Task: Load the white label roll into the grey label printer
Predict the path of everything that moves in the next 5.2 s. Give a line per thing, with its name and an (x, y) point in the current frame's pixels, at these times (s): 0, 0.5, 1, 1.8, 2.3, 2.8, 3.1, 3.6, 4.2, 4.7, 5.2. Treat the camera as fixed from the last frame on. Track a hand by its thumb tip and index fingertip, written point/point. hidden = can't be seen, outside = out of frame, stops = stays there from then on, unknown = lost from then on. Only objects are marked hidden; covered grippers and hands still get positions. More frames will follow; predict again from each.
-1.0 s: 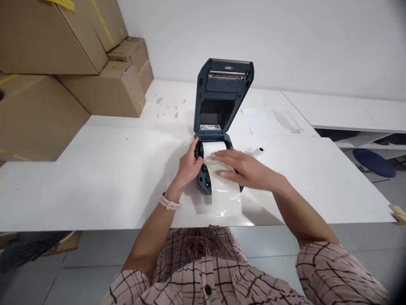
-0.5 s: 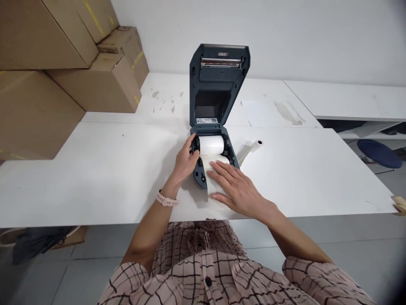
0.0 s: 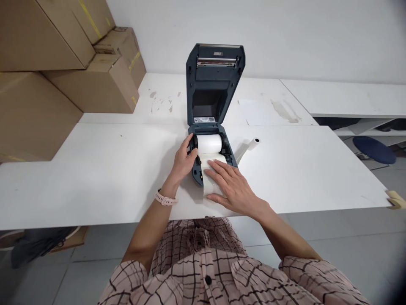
grey label printer: (209, 130) (210, 129) (218, 152) (216, 151) (216, 154) (216, 154) (216, 154) (217, 153) (210, 130) stops
left hand: (198, 147)/(193, 132) (214, 181)/(187, 157) (192, 170)/(178, 153) (208, 173)/(186, 155) (220, 197)/(206, 207) (215, 195)/(206, 204) (192, 182)/(191, 170) (194, 175)/(190, 155) (202, 151)/(192, 132) (195, 151)/(189, 140) (194, 153)/(195, 143)
right hand: (205, 197)/(203, 171) (247, 44)/(238, 42) (243, 156)/(227, 146) (238, 168)/(221, 156) (236, 168)/(223, 160) (224, 170)/(217, 165) (247, 171)/(249, 154) (250, 170)/(244, 154) (237, 76)/(246, 48) (212, 123)/(206, 110) (214, 157)/(198, 133)

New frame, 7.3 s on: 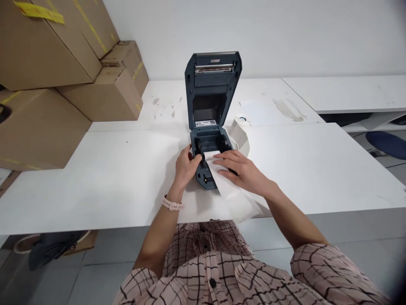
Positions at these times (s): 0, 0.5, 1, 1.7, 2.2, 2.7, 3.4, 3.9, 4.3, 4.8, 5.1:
grey label printer: (210, 130) (210, 130) (210, 130) (210, 130) (214, 137) (215, 154) (217, 155) (217, 156) (217, 156) (220, 150) (216, 137)
left hand: (199, 155)/(196, 145) (202, 153)/(196, 142) (203, 153)/(197, 141) (215, 173)/(195, 151) (207, 188)/(187, 167) (210, 173)/(194, 159) (213, 177)/(200, 163) (224, 196)/(216, 211) (208, 192)/(209, 204) (190, 157)/(187, 150) (203, 152)/(193, 141)
right hand: (219, 171)/(211, 163) (223, 185)/(214, 177) (219, 190)/(211, 177) (256, 170)/(245, 150) (267, 67)/(233, 73) (232, 166)/(247, 140) (231, 166)/(237, 146) (231, 166)/(236, 148) (220, 174)/(220, 158) (254, 161)/(256, 135) (254, 116)/(266, 83)

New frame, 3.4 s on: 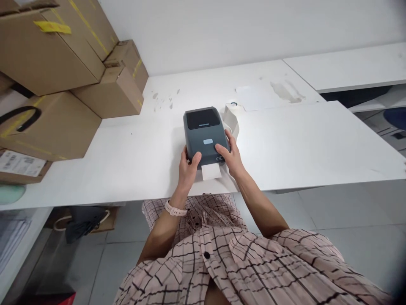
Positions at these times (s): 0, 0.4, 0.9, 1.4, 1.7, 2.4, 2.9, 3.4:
grey label printer: (206, 136) (204, 136) (204, 136) (205, 131) (204, 121) (201, 116) stops
left hand: (200, 154)/(191, 145) (210, 170)/(205, 183) (196, 167)/(199, 178) (182, 141)/(181, 135) (195, 136)/(187, 128) (195, 136)/(184, 126) (191, 137)/(180, 124) (191, 137)/(181, 124)
right hand: (216, 144)/(225, 128) (216, 144)/(224, 130) (204, 150)/(202, 136) (228, 134)/(231, 112) (225, 95)/(236, 65) (201, 118)/(195, 117) (203, 133)/(200, 138) (203, 139)/(192, 136)

